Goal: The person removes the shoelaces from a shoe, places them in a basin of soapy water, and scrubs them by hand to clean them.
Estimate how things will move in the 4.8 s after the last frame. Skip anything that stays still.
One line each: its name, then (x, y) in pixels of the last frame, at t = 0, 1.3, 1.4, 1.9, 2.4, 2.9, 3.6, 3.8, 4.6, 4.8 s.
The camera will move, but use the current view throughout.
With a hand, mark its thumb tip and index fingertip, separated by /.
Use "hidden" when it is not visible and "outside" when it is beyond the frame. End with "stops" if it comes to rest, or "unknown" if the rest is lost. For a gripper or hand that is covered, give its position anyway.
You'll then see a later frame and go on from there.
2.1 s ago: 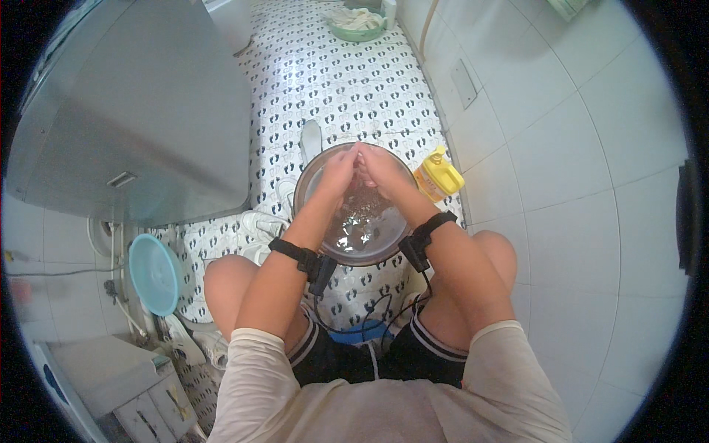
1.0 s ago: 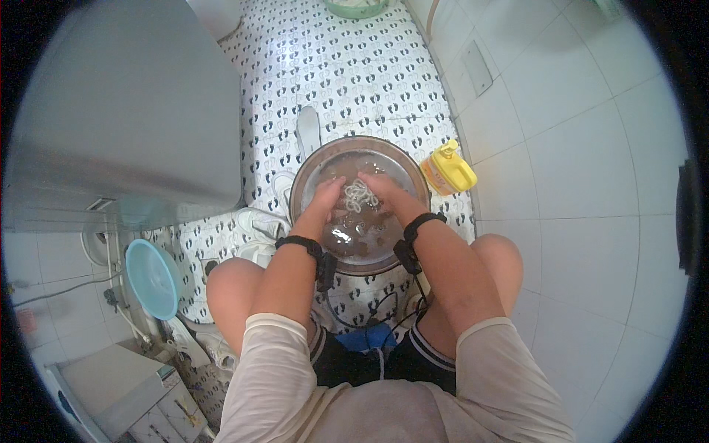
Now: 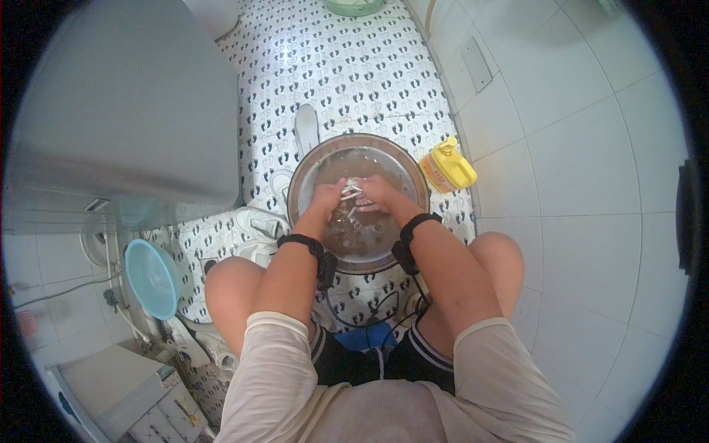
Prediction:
left hand: (344, 179)/(346, 193) (347, 181)/(350, 182) (341, 185)/(344, 180) (348, 182)/(349, 185) (337, 164)/(349, 171) (336, 169)/(344, 172) (344, 177)/(354, 185) (345, 175)/(357, 183) (344, 181)/(342, 179) (342, 181)/(340, 183)
right hand: (355, 178)/(354, 190) (355, 179)/(354, 185) (354, 177)/(353, 183) (349, 185)/(351, 188) (356, 172)/(348, 196) (348, 176)/(341, 206) (353, 167)/(350, 173) (353, 169)/(349, 166) (351, 176)/(350, 185) (347, 179)/(350, 196)

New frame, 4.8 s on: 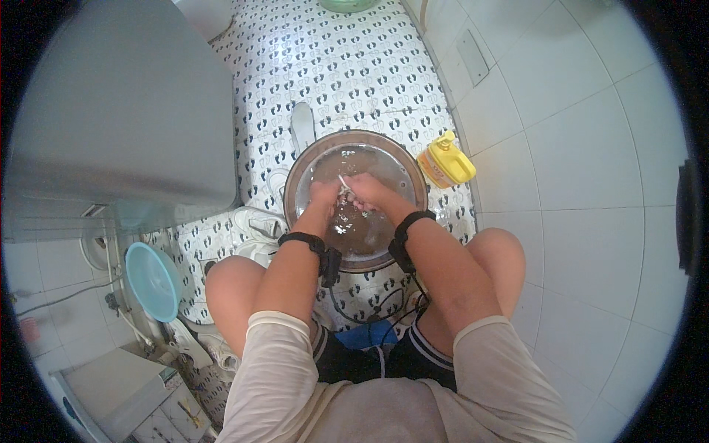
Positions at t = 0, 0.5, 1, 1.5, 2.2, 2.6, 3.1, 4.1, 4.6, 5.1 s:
bunch of white shoelaces: (345, 187) (347, 198) (350, 193) (350, 195) (348, 195) (350, 195) (352, 195) (357, 182) (358, 172) (395, 168)
left hand: (339, 180)/(337, 182) (342, 176)/(351, 186) (348, 180)/(349, 191) (346, 178)/(346, 191) (348, 182)/(346, 195) (337, 184)/(341, 189) (347, 180)/(350, 199) (348, 172)/(364, 167) (341, 161)/(361, 168) (390, 150)/(408, 157)
right hand: (344, 177)/(347, 194) (344, 180)/(349, 197) (349, 184)/(356, 191) (350, 183)/(353, 190) (345, 177)/(353, 185) (344, 185)/(347, 195) (347, 176)/(355, 191) (353, 151)/(345, 162) (347, 178)/(356, 172) (389, 172)/(393, 150)

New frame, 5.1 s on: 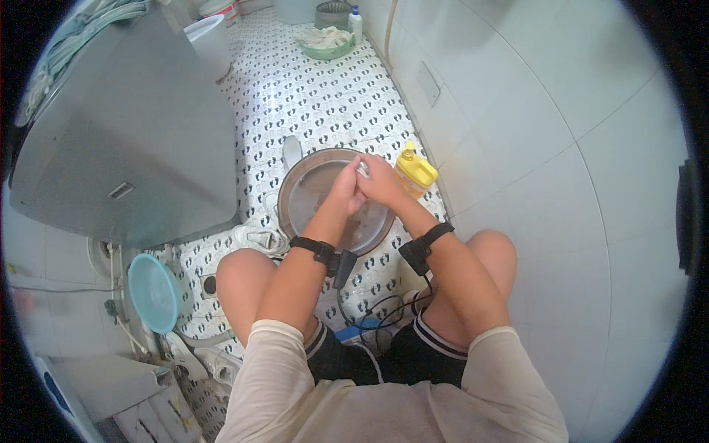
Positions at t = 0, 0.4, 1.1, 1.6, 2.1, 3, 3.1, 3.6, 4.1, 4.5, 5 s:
bunch of white shoelaces: (363, 171) (393, 167) (393, 170) (393, 167) (396, 165) (395, 166) (395, 167) (400, 169) (391, 173) (349, 179) (326, 190)
left hand: (358, 157)/(375, 162) (386, 157)/(395, 159) (386, 164)/(394, 162) (385, 160)/(393, 160) (389, 157)/(393, 158) (390, 158)/(394, 157) (392, 159)/(396, 158) (394, 164)/(399, 164) (385, 164)/(394, 164) (340, 169)/(352, 169) (318, 184)/(326, 182)
right hand: (358, 171)/(360, 156) (389, 163)/(390, 152) (408, 158)/(411, 150) (405, 153)/(409, 149) (408, 154)/(411, 151) (407, 154)/(410, 150) (406, 155)/(411, 151) (406, 153)/(413, 149) (399, 149)/(393, 162) (354, 160)/(351, 178) (334, 173)/(331, 182)

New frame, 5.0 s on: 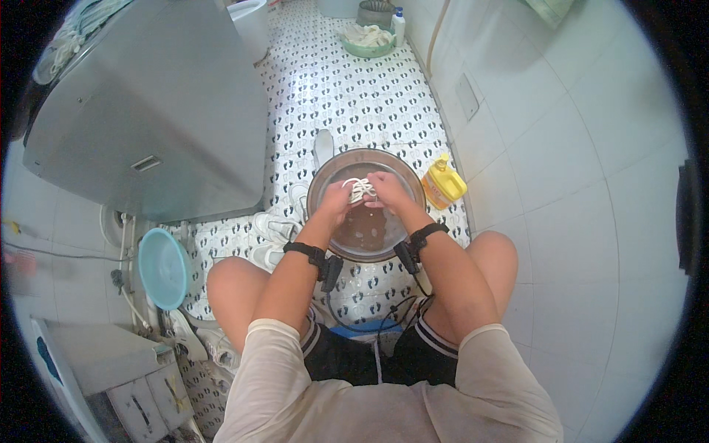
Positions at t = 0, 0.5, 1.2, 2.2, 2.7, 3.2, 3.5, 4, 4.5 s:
bunch of white shoelaces: (359, 189) (357, 202) (355, 203) (380, 174) hidden hidden hidden hidden hidden
left hand: (352, 182)/(359, 181) (348, 193)/(356, 194) (346, 196)/(354, 195) (375, 165)/(381, 162) (372, 160)/(378, 160) (363, 150)/(379, 149) (368, 153)/(388, 150) (367, 152)/(390, 149) (360, 152)/(381, 153)
right hand: (369, 173)/(365, 182) (362, 195)/(362, 197) (361, 198)/(361, 199) (383, 153)/(374, 155) (389, 143)/(369, 148) (377, 145)/(372, 141) (385, 130)/(382, 130) (388, 141)/(372, 147) (372, 152)/(362, 152)

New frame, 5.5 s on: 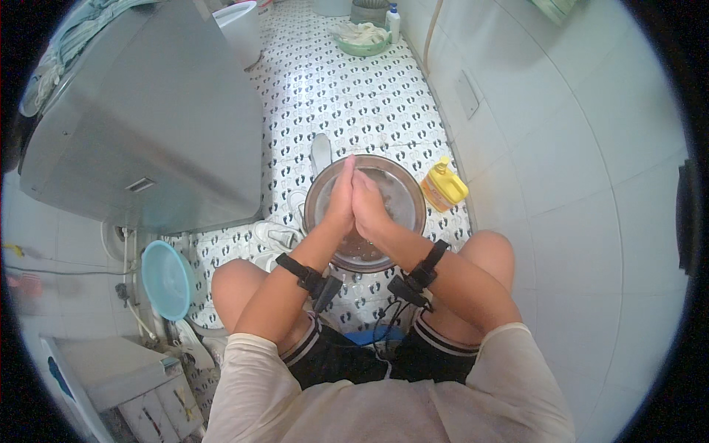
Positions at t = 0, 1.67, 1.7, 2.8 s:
right hand: (357, 170)/(344, 169) (358, 159)/(344, 158) (356, 159)/(342, 160) (350, 164)/(347, 151)

